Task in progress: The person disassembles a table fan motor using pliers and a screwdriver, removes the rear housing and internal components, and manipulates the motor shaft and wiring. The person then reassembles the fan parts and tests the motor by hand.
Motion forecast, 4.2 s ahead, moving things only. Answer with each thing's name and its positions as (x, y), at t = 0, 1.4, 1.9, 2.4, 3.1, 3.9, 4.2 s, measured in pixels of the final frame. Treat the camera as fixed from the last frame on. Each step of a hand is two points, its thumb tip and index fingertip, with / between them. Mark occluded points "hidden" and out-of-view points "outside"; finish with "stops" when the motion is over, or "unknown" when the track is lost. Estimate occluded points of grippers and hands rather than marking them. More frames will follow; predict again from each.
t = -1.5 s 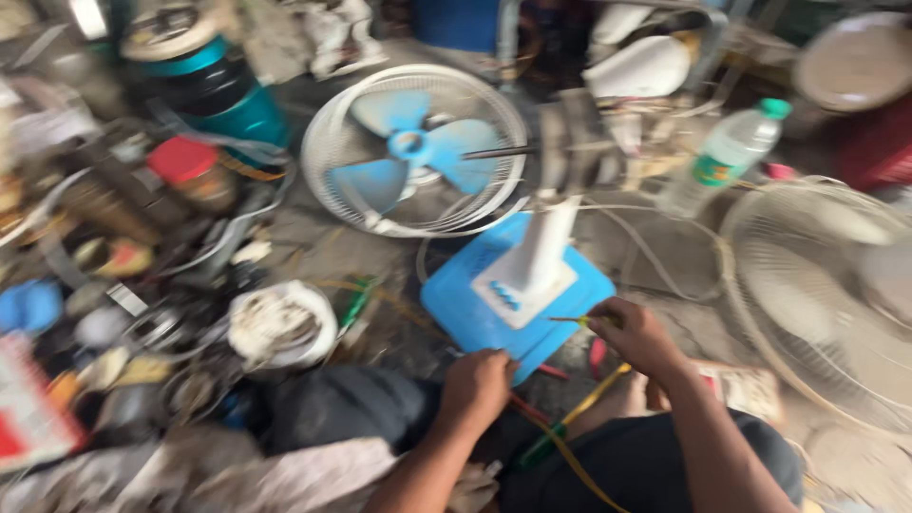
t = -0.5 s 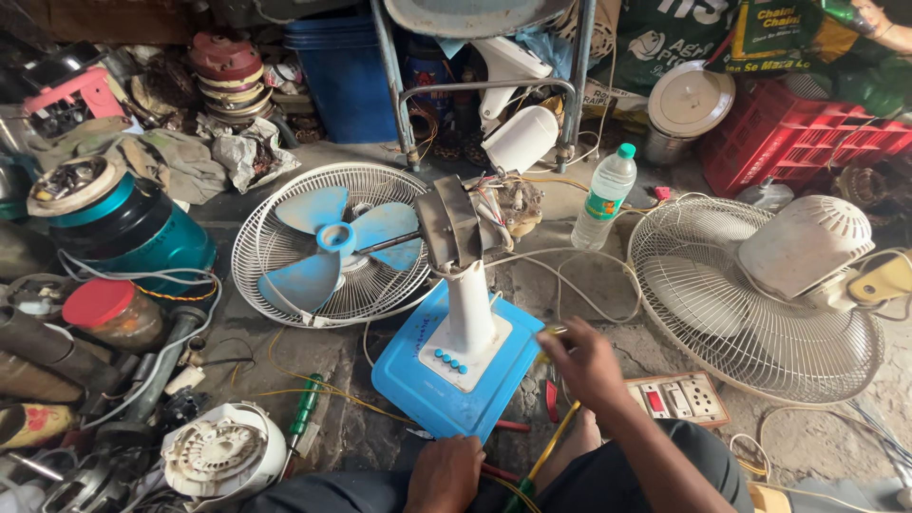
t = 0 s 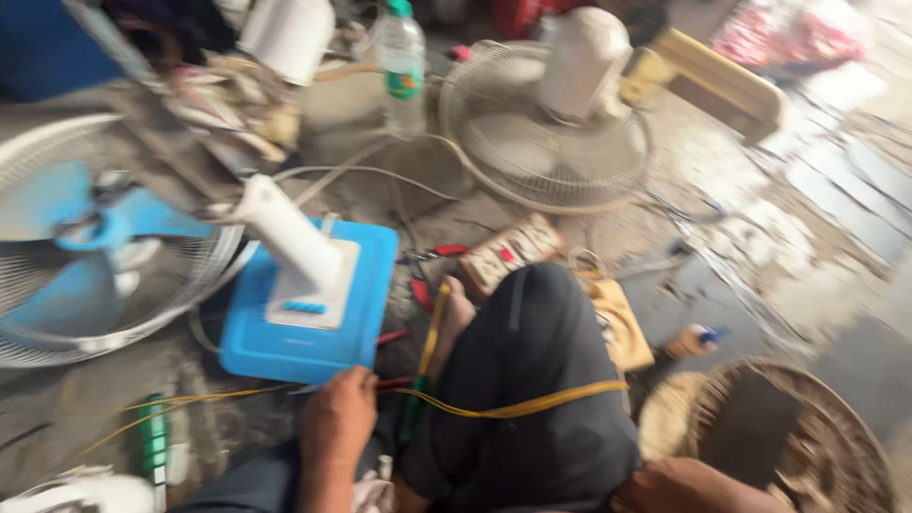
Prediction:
long yellow screwdriver with green handle: (428, 353) (428, 353) (428, 353) (428, 353) (428, 353) (480, 296) (506, 267)
yellow test lead wires: (499, 412) (486, 385) (475, 401) stops
left hand: (373, 377)/(366, 380) (402, 364)/(394, 367) (553, 411)/(542, 403) (595, 462)/(587, 451) (165, 105)/(77, 88) (152, 97)/(126, 123) (149, 105)/(125, 133)

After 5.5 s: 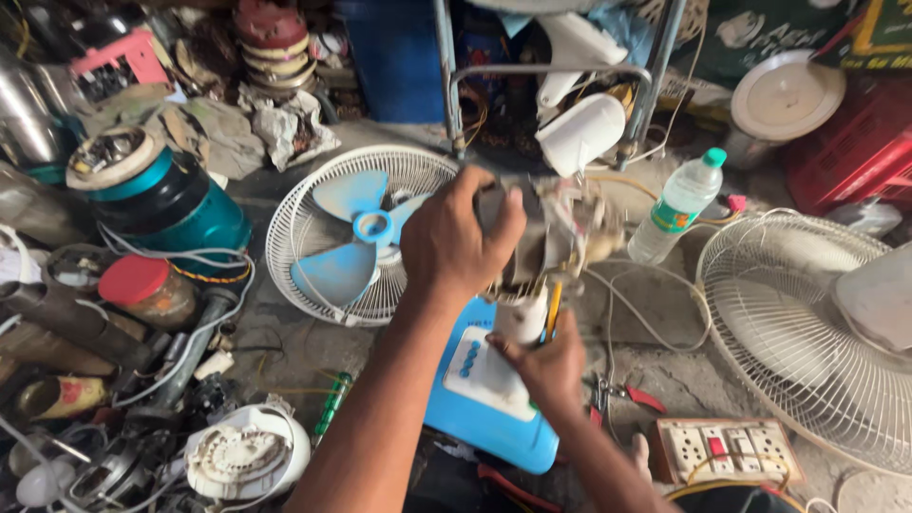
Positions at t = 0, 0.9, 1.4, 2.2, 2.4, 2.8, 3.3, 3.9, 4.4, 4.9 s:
table fan with blue base and exposed motor: (516, 321) (529, 356) (529, 356) (529, 356) (529, 356) (529, 356) (529, 356) (529, 356) (546, 381) (512, 342)
long yellow screwdriver with green handle: (551, 325) (578, 379) (417, 319) (442, 320) (423, 316) (414, 327) (443, 338) (581, 354) (687, 331) (679, 375)
left hand: (516, 197)/(492, 186) (583, 375)/(603, 369) (325, 271)/(362, 240) (374, 289)/(401, 254) (341, 294)/(375, 260) (328, 310)/(361, 271) (389, 296)/(421, 317) (568, 323)/(608, 387) (585, 264)/(545, 219) (455, 201)/(488, 188)
right hand: (490, 340)/(534, 317) (587, 455)/(575, 457) (601, 476)/(599, 446) (547, 452)/(559, 404) (555, 459)/(564, 411) (546, 456)/(554, 410) (520, 480)/(511, 440) (633, 472)/(603, 435) (721, 468)/(699, 440) (806, 466)/(797, 424)

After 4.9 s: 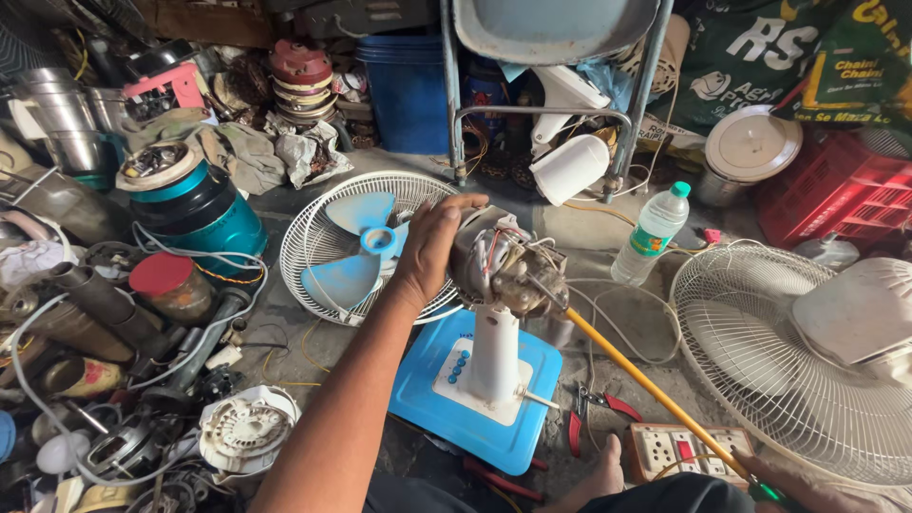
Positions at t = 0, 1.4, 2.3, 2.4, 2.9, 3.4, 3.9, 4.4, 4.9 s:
table fan with blue base and exposed motor: (494, 336) (522, 337) (483, 328) (483, 328) (482, 327) (474, 323) (470, 319) (479, 321) (467, 320)
long yellow screwdriver with green handle: (656, 392) (617, 349) (638, 368) (636, 368) (654, 362) (673, 357) (684, 335) (679, 297) (691, 291)
left hand: (450, 212)/(480, 205) (454, 197)/(472, 187) (446, 216)/(469, 207) (447, 215)/(470, 205) (453, 213)/(474, 205) (457, 210)/(476, 204) (452, 208)/(471, 203) (462, 233)/(464, 217) (469, 236)/(466, 225)
right hand: (767, 475)/(759, 436) (758, 455)/(729, 408) (747, 468)/(723, 415) (744, 470)/(718, 417) (762, 444)/(738, 395) (771, 416)/(759, 367) (805, 399)/(785, 360) (735, 335)/(734, 305) (699, 313)/(713, 285)

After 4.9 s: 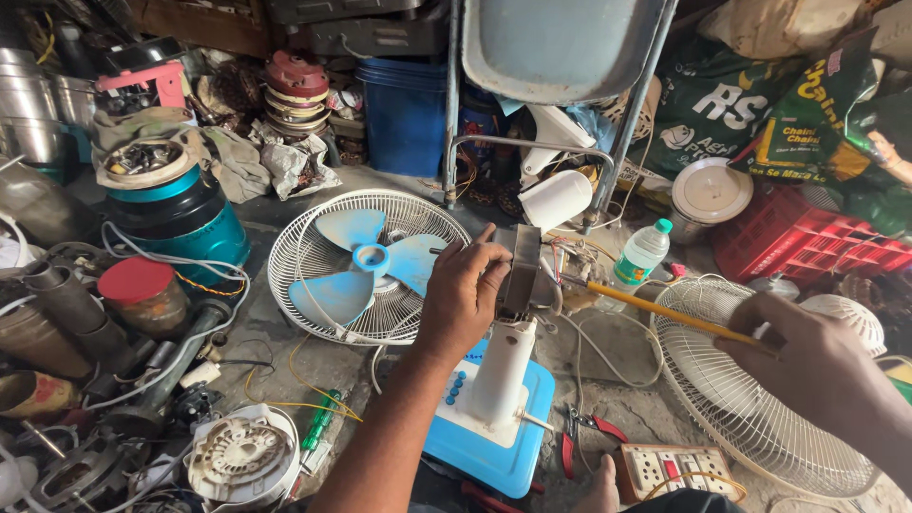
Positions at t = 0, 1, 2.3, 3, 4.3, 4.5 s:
long yellow screwdriver with green handle: (712, 329) (713, 313) (713, 319) (717, 309) (686, 282) (613, 280)
right hand: (723, 351)/(733, 324) (669, 310)/(673, 292) (660, 313)/(662, 300) (655, 307)/(658, 286) (638, 288)/(664, 258) (562, 295)/(596, 264)

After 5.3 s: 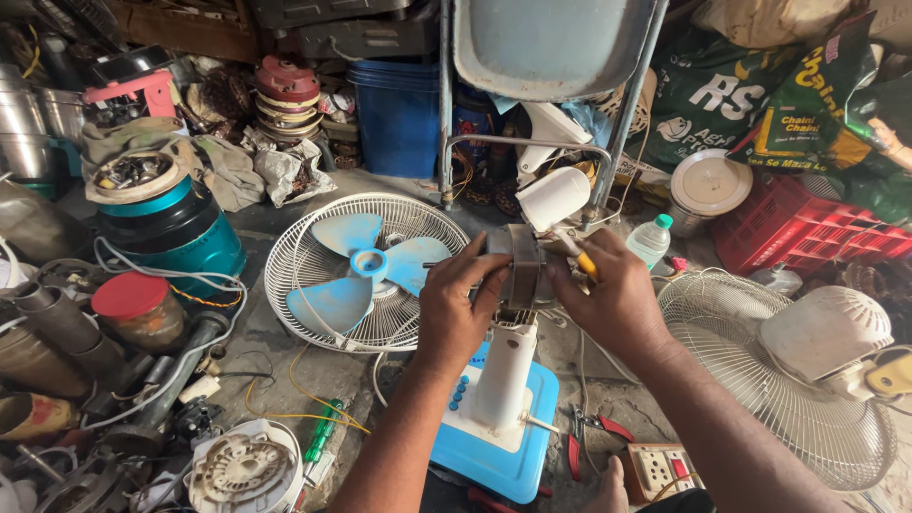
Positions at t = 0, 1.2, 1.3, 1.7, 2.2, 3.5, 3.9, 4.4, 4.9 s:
long yellow screwdriver with green handle: (601, 282) (610, 284) (607, 280) (609, 290) (611, 292) (612, 325) (604, 317) (633, 272) (623, 297)
right hand: (555, 276)/(560, 258) (567, 274)/(573, 251) (571, 279)/(582, 244) (568, 283)/(588, 247) (567, 283)/(569, 263) (550, 314)/(569, 278) (543, 306)/(575, 281) (593, 268)/(599, 261) (586, 291)/(572, 268)

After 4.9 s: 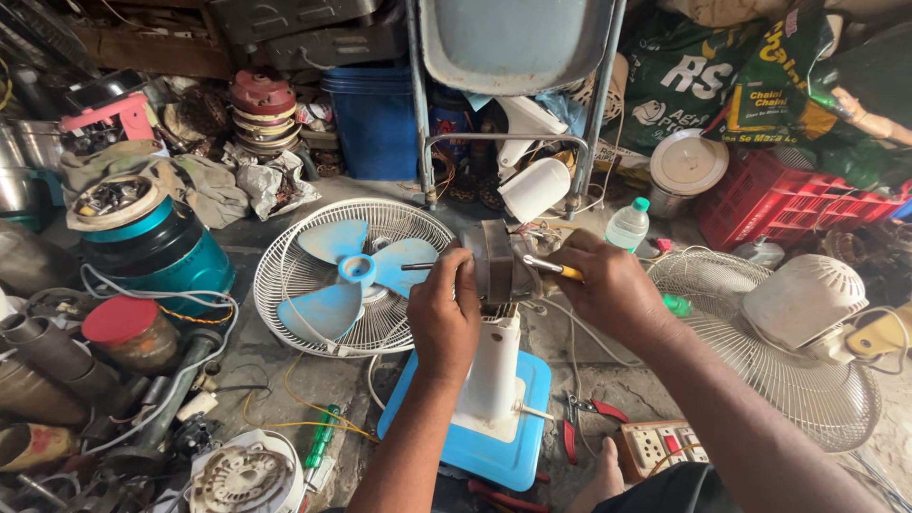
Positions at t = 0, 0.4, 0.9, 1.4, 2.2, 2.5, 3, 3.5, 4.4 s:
long yellow screwdriver with green handle: (598, 281) (586, 291) (560, 291) (551, 294) (644, 402) (621, 387) (711, 473) (634, 385) (643, 382)
left hand: (469, 264)/(467, 254) (474, 269)/(473, 258) (479, 271)/(478, 260) (479, 278)/(480, 267) (486, 214)/(479, 216) (468, 234)/(467, 235) (468, 232)/(474, 240) (480, 233)/(486, 243) (481, 233)/(488, 244)
right hand: (563, 278)/(548, 257) (539, 272)/(541, 262) (514, 268)/(516, 260) (519, 260)/(528, 297) (601, 389)/(612, 381) (587, 358)/(596, 356) (691, 453)/(663, 459) (700, 472)/(686, 431) (744, 458)/(724, 418)

